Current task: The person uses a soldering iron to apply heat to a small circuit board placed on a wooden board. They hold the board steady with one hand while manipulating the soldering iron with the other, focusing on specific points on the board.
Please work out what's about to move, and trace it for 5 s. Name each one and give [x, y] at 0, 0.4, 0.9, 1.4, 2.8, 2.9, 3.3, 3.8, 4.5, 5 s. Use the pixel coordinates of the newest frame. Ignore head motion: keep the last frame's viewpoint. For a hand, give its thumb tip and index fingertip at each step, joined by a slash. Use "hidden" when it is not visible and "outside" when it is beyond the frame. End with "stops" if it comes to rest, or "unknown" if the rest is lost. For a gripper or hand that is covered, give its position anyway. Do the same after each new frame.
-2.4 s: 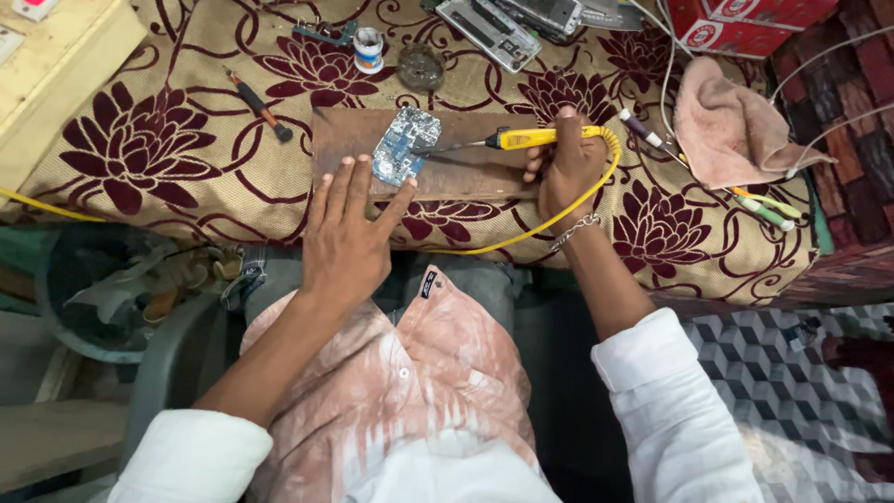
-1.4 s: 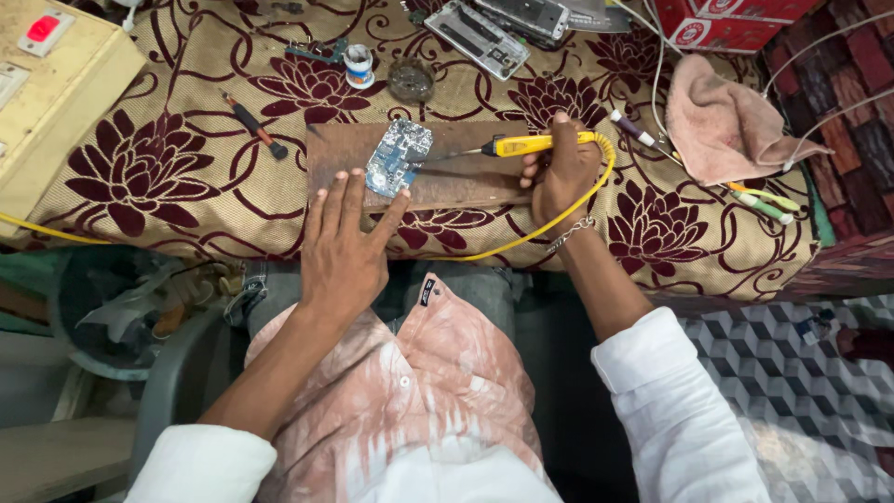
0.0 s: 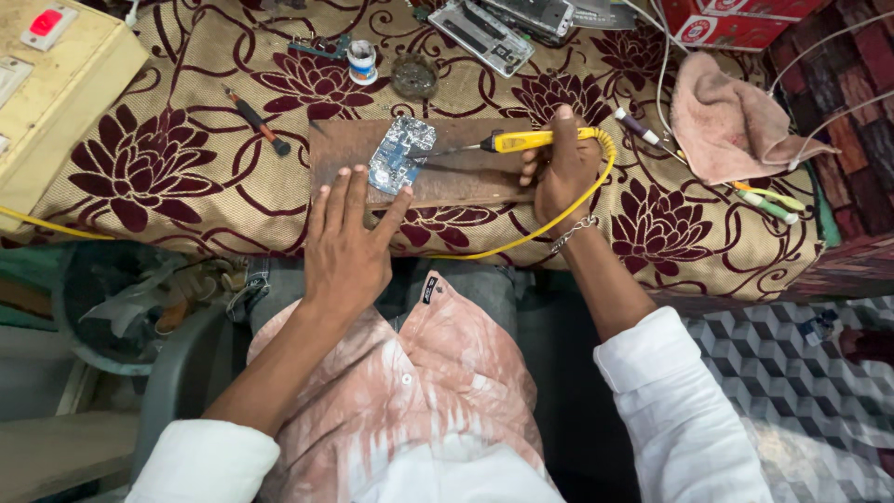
right hand: [568, 108]/[546, 133] [570, 108]/[546, 134] [571, 109]/[548, 135] [572, 109]/[547, 135] [583, 108]/[554, 135] [586, 107]/[557, 132] [578, 106]/[553, 129] [568, 107]/[550, 128] stops

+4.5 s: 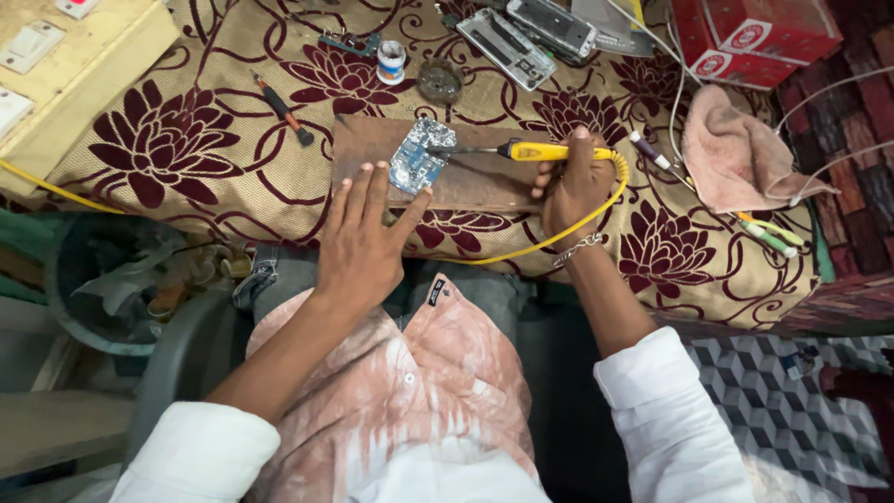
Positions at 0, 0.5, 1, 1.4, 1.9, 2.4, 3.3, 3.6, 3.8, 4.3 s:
yellow soldering iron: [535, 151] [536, 153] [516, 152] [499, 147] [495, 152] [512, 167] [511, 216] [488, 227] [482, 235] [493, 229]
left hand: [386, 231]/[426, 185] [383, 235]/[420, 191] [379, 233]/[376, 197] [348, 193]/[337, 152] [349, 200]/[344, 158] [367, 200]/[356, 160] [370, 244]/[376, 200] [364, 249]/[378, 201] [372, 244]/[393, 200] [376, 240]/[410, 197]
right hand: [584, 126]/[569, 144] [584, 128]/[567, 148] [559, 129]/[540, 149] [553, 125]/[511, 140] [546, 129]/[510, 145] [566, 141]/[529, 162] [532, 233]/[529, 200] [499, 251]/[504, 225] [492, 253]/[496, 225] [512, 243]/[503, 225]

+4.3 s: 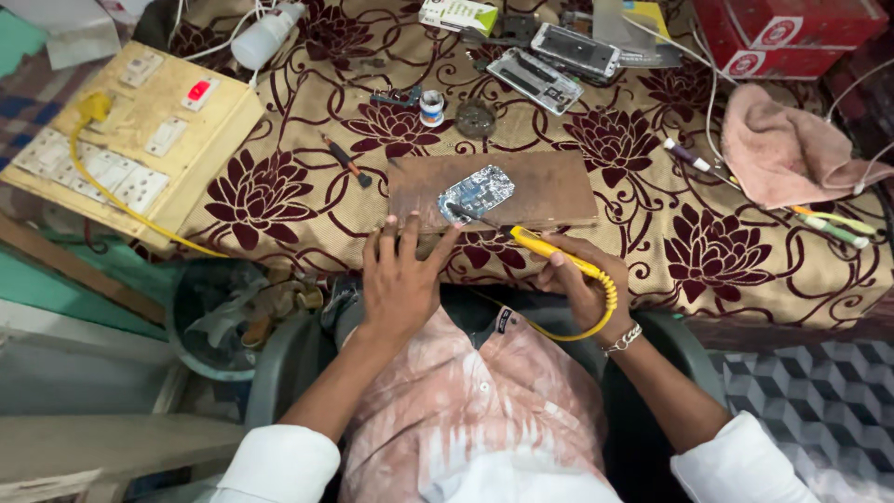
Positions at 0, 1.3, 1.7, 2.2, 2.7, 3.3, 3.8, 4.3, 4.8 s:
yellow soldering iron: [538, 245] [548, 234] [548, 232] stops
left hand: [429, 263]/[457, 222] [430, 271]/[462, 221] [432, 272]/[463, 222] [432, 273]/[463, 222] [432, 273]/[463, 221] stops
right hand: [557, 256]/[547, 240] [578, 233]/[560, 226] [577, 233]/[561, 225] [578, 231]/[562, 224] stops

